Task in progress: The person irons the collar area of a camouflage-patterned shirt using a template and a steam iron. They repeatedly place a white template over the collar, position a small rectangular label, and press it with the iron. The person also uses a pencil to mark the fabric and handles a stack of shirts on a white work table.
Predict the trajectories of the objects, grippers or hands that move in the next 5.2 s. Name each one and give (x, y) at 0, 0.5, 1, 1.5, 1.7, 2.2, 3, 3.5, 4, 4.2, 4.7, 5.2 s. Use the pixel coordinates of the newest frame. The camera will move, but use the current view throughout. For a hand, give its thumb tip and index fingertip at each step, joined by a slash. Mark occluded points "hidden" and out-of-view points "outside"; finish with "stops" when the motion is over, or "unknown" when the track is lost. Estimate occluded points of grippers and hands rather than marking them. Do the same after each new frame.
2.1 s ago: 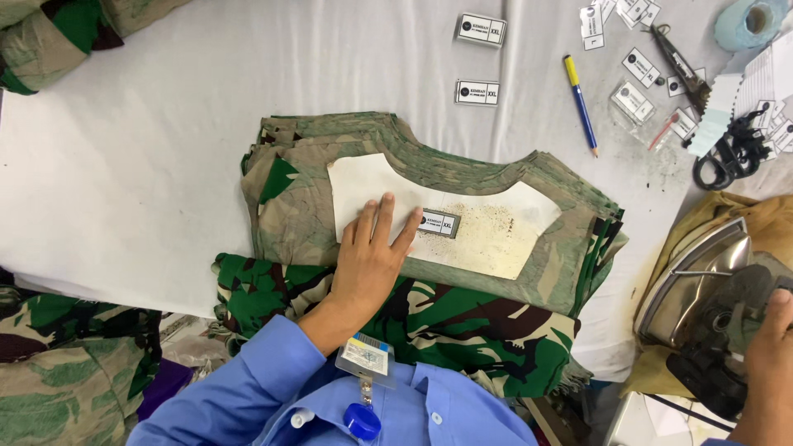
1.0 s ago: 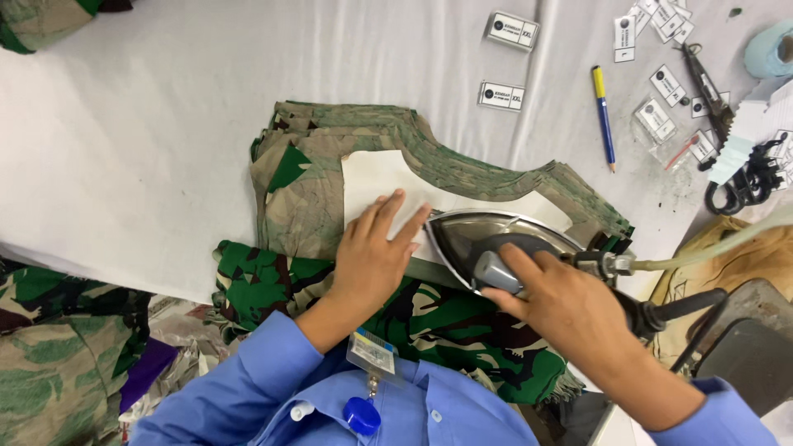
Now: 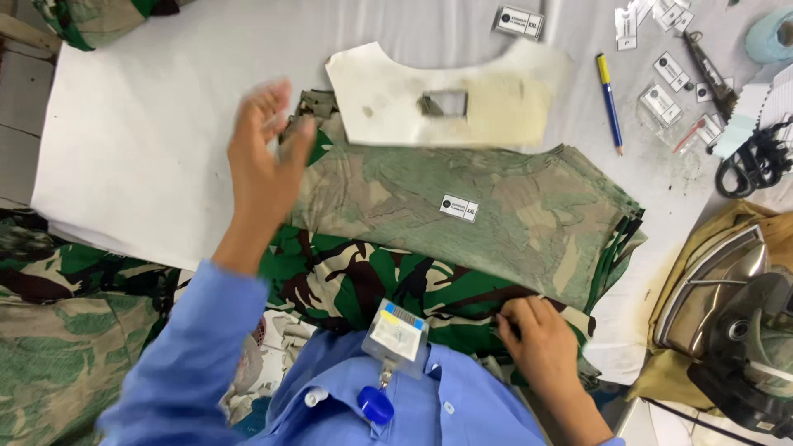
white collar template with cutout: (446, 104) (440, 89) (440, 89) (440, 89) (440, 89) (440, 89) (440, 89) (440, 89) (449, 143) (458, 216) (456, 210) (459, 205)
camouflage shirt panel: (415, 285) (418, 298) (449, 250) (465, 221) (463, 214) (460, 198) (445, 205) (454, 211) stops
left hand: (313, 138)/(296, 107) (332, 290)/(327, 289) (385, 216)/(368, 180) (370, 160)/(363, 159) (364, 136)/(372, 131) (383, 218)/(379, 142) (338, 193)/(332, 182) (326, 57)/(287, 30) (329, 105)/(319, 92) (365, 177)/(360, 161) (422, 212)/(424, 180) (435, 222)/(434, 181)
right hand: (500, 321)/(505, 317) (523, 339)/(523, 338) (537, 273)/(559, 259) (609, 244)/(606, 243) (610, 217)/(611, 208) (606, 209)/(622, 187) (551, 197)/(550, 188) (533, 240)/(531, 227) (584, 229)/(565, 208) (584, 229)/(572, 221) (538, 238)/(549, 248) (511, 95)/(519, 74)

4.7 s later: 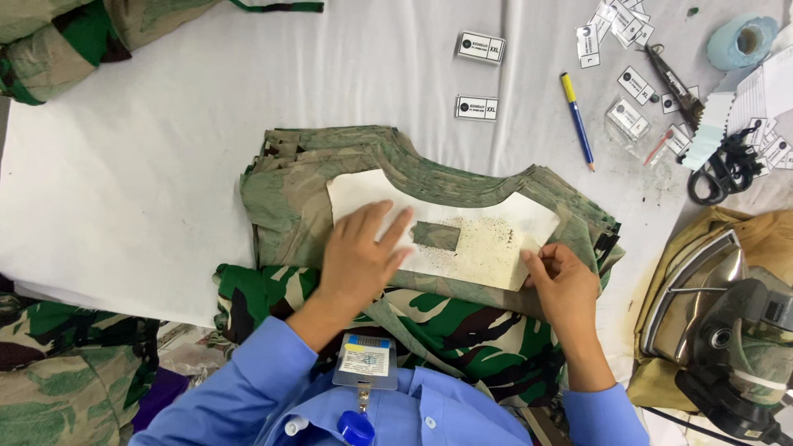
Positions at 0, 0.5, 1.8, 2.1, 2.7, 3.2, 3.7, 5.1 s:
white XXL size label: hidden (478, 105) (479, 115) (485, 113) (478, 135) (472, 184) (463, 219) (518, 246)
small bunch of XXL labels: hidden hidden hidden hidden (477, 138) (471, 185) (453, 221) (414, 96)
left hand: (404, 243)/(402, 211) (417, 252)/(413, 211) (416, 249)/(413, 210) (416, 249)/(413, 212) (419, 249)/(415, 209) (428, 242)/(413, 203) (447, 212)/(457, 203) (413, 261)/(415, 216)
right hand: (523, 257)/(536, 265) (484, 116)/(490, 95) (489, 122)/(492, 115) (500, 114)/(499, 115) (485, 140)/(489, 133) (479, 187)/(484, 175) (475, 225)/(476, 208) (530, 253)/(534, 256)

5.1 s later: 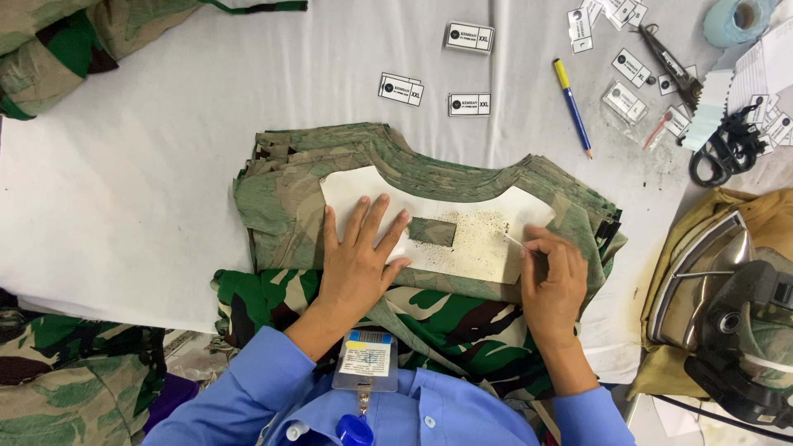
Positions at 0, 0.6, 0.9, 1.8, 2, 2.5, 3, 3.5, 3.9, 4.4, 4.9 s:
steam iron: (726, 304) (726, 304) (664, 290) (524, 259) (514, 261) (579, 289) (733, 307) stops
white collar template with cutout: (434, 232) (434, 232) (434, 232) (434, 232) (434, 232) (431, 238) (422, 245) (281, 100) stops
white XXL size label: (512, 239) (425, 236) (425, 236) (425, 236) (425, 236) (425, 236) (425, 236) (425, 236) (423, 229) (424, 229) (433, 233)
left hand: (407, 259)/(406, 214) (408, 258)/(406, 216) (385, 259)/(413, 228) (387, 259)/(414, 227) (399, 262)/(406, 228) (349, 212)/(315, 174) (301, 216)/(297, 205) (388, 251)/(383, 242) (414, 248)/(407, 241) (413, 244)/(409, 241) (394, 246)/(395, 235)
right hand: (525, 245)/(529, 248) (460, 243)/(482, 219) unknown

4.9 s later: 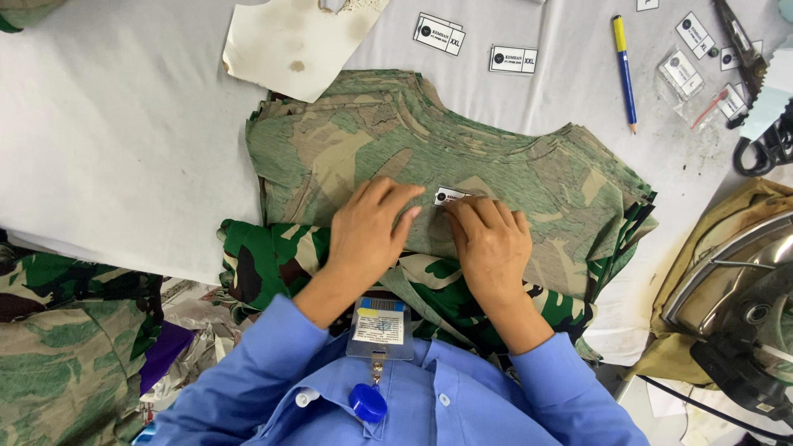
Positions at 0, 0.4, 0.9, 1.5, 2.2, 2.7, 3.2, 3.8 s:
camouflage shirt panel: (421, 279) (407, 288) (386, 274) (453, 213) (450, 193) (429, 194) stops
pale blue sticker strip: (768, 99) (768, 99) (768, 99) (768, 99) (768, 99) (761, 90) (789, 104) (769, 129)
left hand: (416, 208)/(418, 196) (333, 306)/(321, 269) (281, 209)/(287, 202) (316, 124)/(313, 110) (381, 203)/(384, 127) (619, 166)/(608, 148) (746, 123)/(748, 115) (764, 111)/(746, 130)
right hand: (454, 212)/(453, 208) (454, 354)/(470, 330) (464, 331)/(465, 329) (594, 228)/(599, 218) (670, 217)/(684, 193) (754, 106)/outside (781, 121)/(788, 114) (786, 126)/(783, 132)

